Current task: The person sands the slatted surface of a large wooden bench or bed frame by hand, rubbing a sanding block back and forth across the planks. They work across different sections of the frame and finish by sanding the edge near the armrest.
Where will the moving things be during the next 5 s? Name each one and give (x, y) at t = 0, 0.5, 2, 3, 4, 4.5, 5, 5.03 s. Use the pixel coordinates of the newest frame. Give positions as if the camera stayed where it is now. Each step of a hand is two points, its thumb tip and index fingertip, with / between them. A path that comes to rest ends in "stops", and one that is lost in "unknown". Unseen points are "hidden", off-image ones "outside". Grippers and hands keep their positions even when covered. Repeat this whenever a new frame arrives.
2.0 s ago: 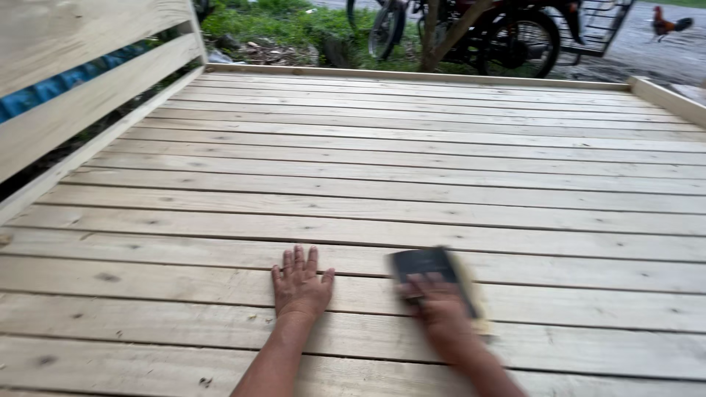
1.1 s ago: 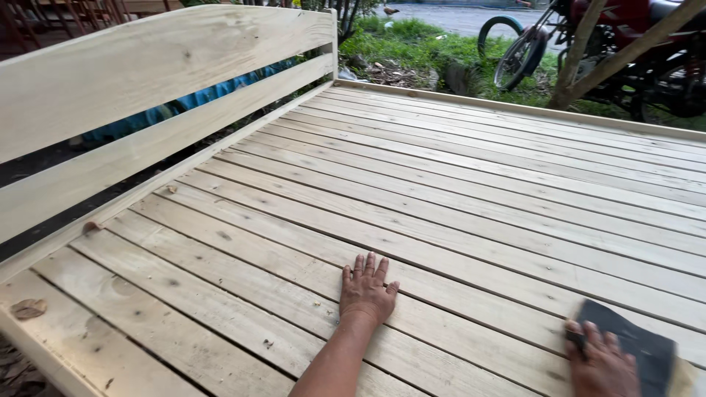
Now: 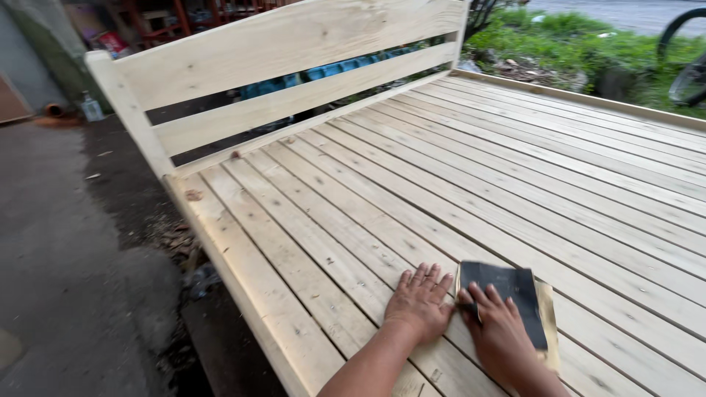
black sandpaper sanding block: (504, 308) (489, 291) (435, 255) (464, 282) (575, 356) (519, 320) (450, 279) (473, 294)
left hand: (454, 302)/(447, 271) (437, 291)/(436, 265) (433, 268)/(456, 256) (464, 300)/(489, 290) (575, 382)/(600, 376) (538, 350)/(552, 339) (479, 299)/(490, 282) (500, 318)/(515, 300)
right hand: (464, 316)/(462, 294) (450, 292)/(450, 273) (594, 303)/(596, 304) (659, 344)/(651, 339) outside/(690, 359) outside/(672, 353) (671, 340)/(665, 320) (679, 342)/(672, 323)

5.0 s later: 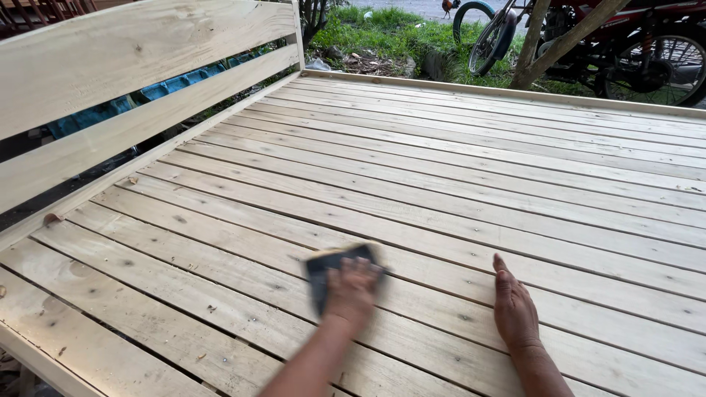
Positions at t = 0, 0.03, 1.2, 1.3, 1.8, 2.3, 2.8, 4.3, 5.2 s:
black sandpaper sanding block: (343, 276) (366, 282) (342, 299) (414, 337) (344, 292) (298, 281) (305, 270) (356, 274) (426, 300)
left hand: (371, 286)/(378, 266) (392, 296)/(400, 275) (368, 313)/(377, 285) (427, 370)/(442, 348) (369, 302)/(373, 278) (332, 289)/(332, 275) (327, 276)/(326, 266) (360, 294)/(372, 296) (426, 323)/(443, 327)
right hand: (503, 269)/(498, 254) (507, 270)/(502, 255) (515, 271)/(494, 275) (515, 272)/(495, 275) (498, 274)/(482, 277) (518, 273)/(496, 275) (540, 286)/(521, 284) (517, 290)/(504, 290) (513, 288)/(499, 291)

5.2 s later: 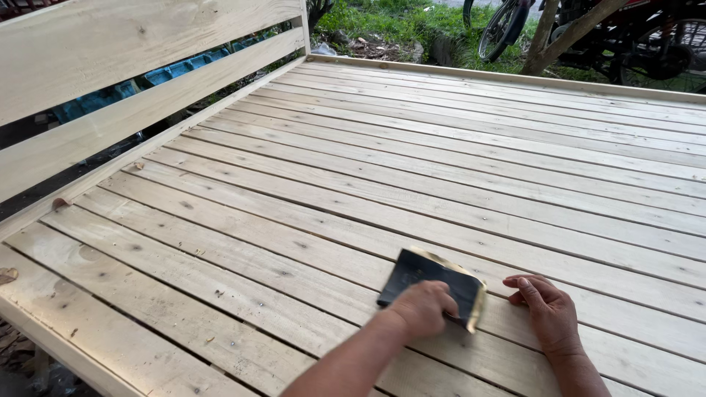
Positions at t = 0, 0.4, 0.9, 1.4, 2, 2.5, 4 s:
black sandpaper sanding block: (434, 289) (342, 260) (327, 274) (407, 288) (391, 287) (342, 274) (387, 240)
left hand: (432, 312)/(450, 316) (361, 269)/(366, 263) (355, 277)/(358, 270) (445, 315)/(446, 288) (419, 310)/(430, 279) (374, 276)/(380, 251) (411, 243)/(419, 232)
right hand: (522, 278)/(508, 281) (522, 276)/(507, 280) (528, 276)/(513, 278) (536, 270)/(514, 272) (504, 263)/(483, 260) (495, 266)/(479, 267) (525, 267)/(532, 245)

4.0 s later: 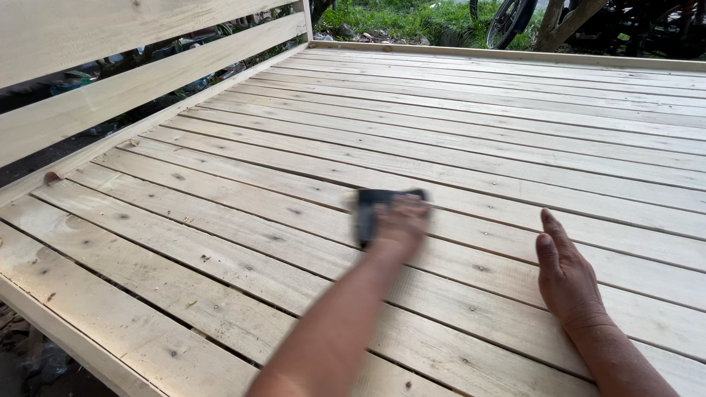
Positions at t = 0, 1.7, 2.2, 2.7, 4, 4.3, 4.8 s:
black sandpaper sanding block: (390, 217) (327, 197) (329, 203) (289, 202) (256, 225) (348, 277) (413, 356)
left hand: (416, 219)/(425, 209) (349, 204)/(364, 182) (346, 219)/(362, 195) (305, 205)/(320, 191) (279, 227)/(292, 210) (353, 303)/(379, 292) outside/(457, 393)
right hand: (542, 235)/(549, 215) (543, 290)/(551, 256) (481, 279)/(512, 254) (389, 270)/(412, 243) (330, 300)/(342, 282) (405, 329)/(423, 314) (476, 392)/(488, 369)

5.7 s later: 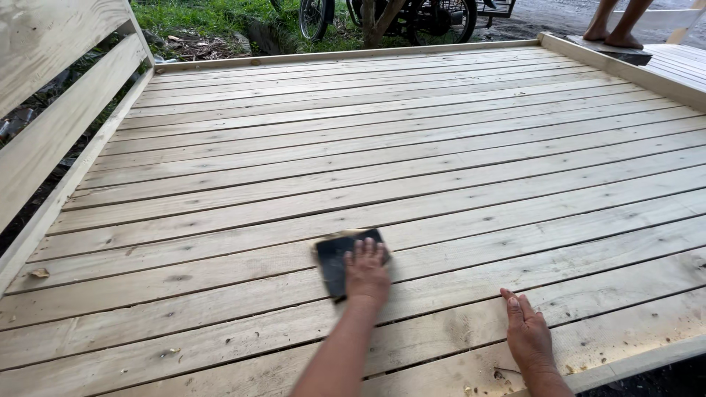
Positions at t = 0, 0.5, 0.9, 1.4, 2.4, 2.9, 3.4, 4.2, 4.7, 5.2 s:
black sandpaper sanding block: (351, 261) (374, 254) (485, 287) (513, 282) (592, 295) (557, 289) (551, 285) (447, 284) (558, 306) (588, 291)
left hand: (380, 263)/(384, 244) (404, 258)/(409, 239) (511, 310)/(523, 288) (535, 311)/(551, 292) (628, 318)/(638, 300) (579, 320)/(607, 299) (581, 318)/(601, 298) (482, 317)/(497, 293) (588, 349)/(609, 329) (623, 336)/(641, 315)
right hand: (511, 299)/(503, 292) (580, 322)/(580, 309) (574, 320)/(583, 309) (628, 337)/(644, 308) (655, 320)/(673, 312) (659, 320)/(671, 314) (653, 317)/(660, 315) (630, 322)/(638, 320) (646, 329)/(669, 313) (632, 337)/(677, 311)

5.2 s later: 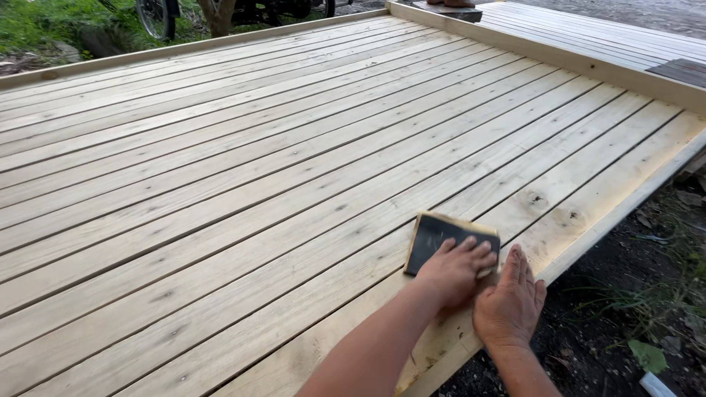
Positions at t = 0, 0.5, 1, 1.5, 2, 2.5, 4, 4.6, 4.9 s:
black sandpaper sanding block: (451, 248) (411, 257) (408, 267) (420, 282) (418, 274) (440, 253) (487, 221) (505, 239) (549, 208)
left hand: (484, 282)/(494, 257) (392, 271)/(386, 261) (356, 255)/(354, 234) (363, 272)/(363, 246) (362, 272)/(364, 246) (351, 273)/(356, 245) (388, 254)/(370, 222) stops
right hand: (489, 281)/(516, 245) (427, 297)/(406, 267) (402, 295)/(380, 269) (391, 301)/(385, 272) (400, 295)/(388, 266) (425, 269)/(408, 245) (467, 235)/(458, 217) (487, 249)/(479, 232) (518, 207)/(521, 199)

